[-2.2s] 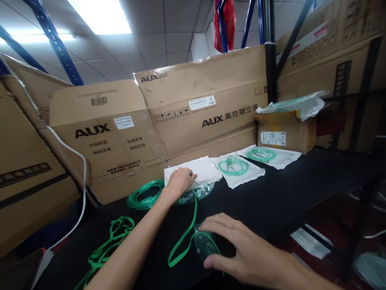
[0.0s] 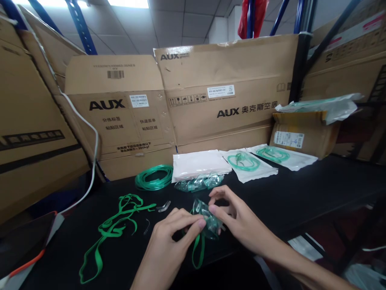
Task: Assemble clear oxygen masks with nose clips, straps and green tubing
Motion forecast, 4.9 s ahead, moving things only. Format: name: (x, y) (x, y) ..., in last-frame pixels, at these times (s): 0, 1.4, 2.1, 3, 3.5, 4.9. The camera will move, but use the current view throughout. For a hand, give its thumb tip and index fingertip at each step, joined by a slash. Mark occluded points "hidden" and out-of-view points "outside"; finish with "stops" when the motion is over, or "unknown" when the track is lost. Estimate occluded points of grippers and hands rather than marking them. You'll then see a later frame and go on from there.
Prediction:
clear oxygen mask: (206, 219) (222, 225) (208, 220) (234, 197) (220, 218) (221, 216)
green elastic strap: (198, 248) (210, 255) (204, 258) (199, 210) (195, 217) (196, 215)
coil of green tubing: (154, 176) (154, 176) (154, 176) (154, 176) (154, 176) (150, 154)
left hand: (203, 220)/(209, 225) (221, 216)/(221, 209) (210, 215)/(213, 205) (185, 213)/(185, 203) (150, 178)/(149, 180) (140, 144)/(135, 143)
right hand: (209, 205)/(208, 200) (218, 207)/(217, 216) (235, 185)/(236, 189) (233, 208)/(222, 192) (224, 227)/(210, 206) (225, 225)/(212, 204)

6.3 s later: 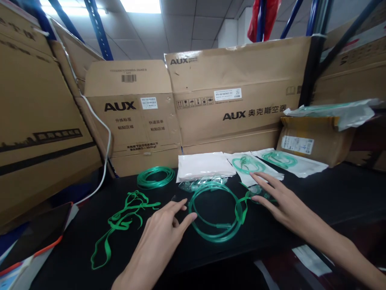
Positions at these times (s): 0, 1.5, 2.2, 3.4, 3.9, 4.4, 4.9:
clear oxygen mask: (259, 193) (257, 194) (229, 232) (217, 230) (221, 236) stops
green elastic strap: (242, 207) (243, 206) (241, 205) (228, 203) (227, 205) stops
coil of green tubing: (214, 212) (212, 241) (209, 229) (200, 229) stops
left hand: (195, 212)/(188, 202) (209, 289)/(220, 259) (205, 251)/(214, 246) (204, 251)/(200, 220) (194, 243)/(204, 233) (195, 242)/(206, 242) (195, 241)/(204, 246)
right hand: (255, 196)/(248, 174) (258, 204)/(249, 180) (231, 243)/(219, 220) (219, 240)/(210, 216) (222, 249)/(214, 227) (221, 252)/(213, 229) (221, 251)/(212, 230)

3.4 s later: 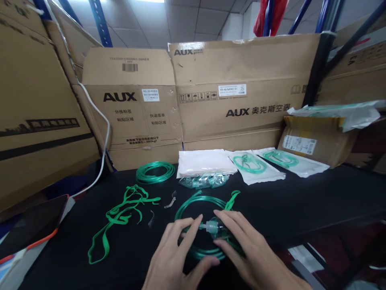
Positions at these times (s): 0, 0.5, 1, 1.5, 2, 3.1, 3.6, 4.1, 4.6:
clear oxygen mask: (220, 228) (224, 234) stops
left hand: (206, 249)/(202, 217) (196, 241)/(207, 231) (196, 239)/(209, 239) (197, 238)/(206, 243) (201, 239)/(208, 236) unknown
right hand: (221, 238)/(213, 214) (224, 247)/(216, 225) (223, 251)/(215, 227) (224, 249)/(215, 228) (222, 245)/(216, 224) (225, 250)/(216, 228) (222, 252)/(215, 227) (223, 249)/(216, 227) (222, 247)/(215, 226)

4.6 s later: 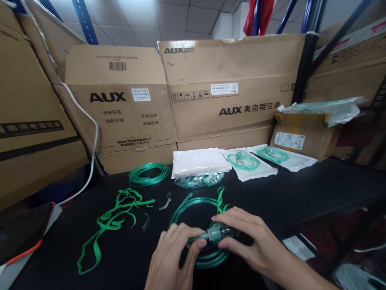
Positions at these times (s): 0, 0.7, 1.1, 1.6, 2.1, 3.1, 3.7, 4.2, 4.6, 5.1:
green elastic strap: (221, 200) (217, 203) (216, 202) (215, 202) stops
right hand: (218, 245)/(211, 225) (219, 242)/(212, 226) (217, 244)/(211, 227) (217, 246)/(210, 227) (219, 246)/(211, 222) (219, 255)/(212, 230) stops

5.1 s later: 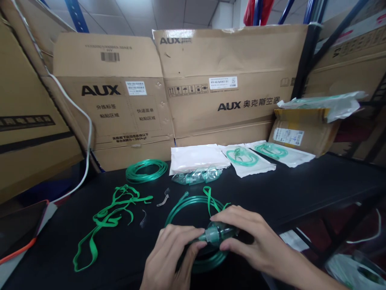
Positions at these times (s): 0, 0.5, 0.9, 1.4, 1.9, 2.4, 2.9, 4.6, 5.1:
clear oxygen mask: (220, 234) (219, 234) (218, 233) (220, 224) (228, 205) (229, 204) (230, 193) (229, 198) hidden
green elastic strap: (210, 200) (207, 202) (207, 202) (209, 194) (205, 190) (208, 194) (202, 210) (215, 220) hidden
coil of green tubing: (197, 232) (196, 232) (196, 231) (197, 230) (204, 223) (207, 227) (207, 227) (215, 217) hidden
left hand: (192, 241)/(203, 238) (192, 238)/(202, 239) (194, 236)/(203, 236) (207, 260)/(206, 241) (211, 230)/(216, 229) (203, 203)/(202, 204) (191, 229)/(185, 231) (204, 243)/(214, 243) unknown
right hand: (219, 248)/(210, 224) (216, 250)/(209, 225) (215, 250)/(210, 225) (231, 230)/(215, 226) (235, 232)/(224, 232) (227, 247)/(224, 232) (230, 233)/(226, 218) unknown

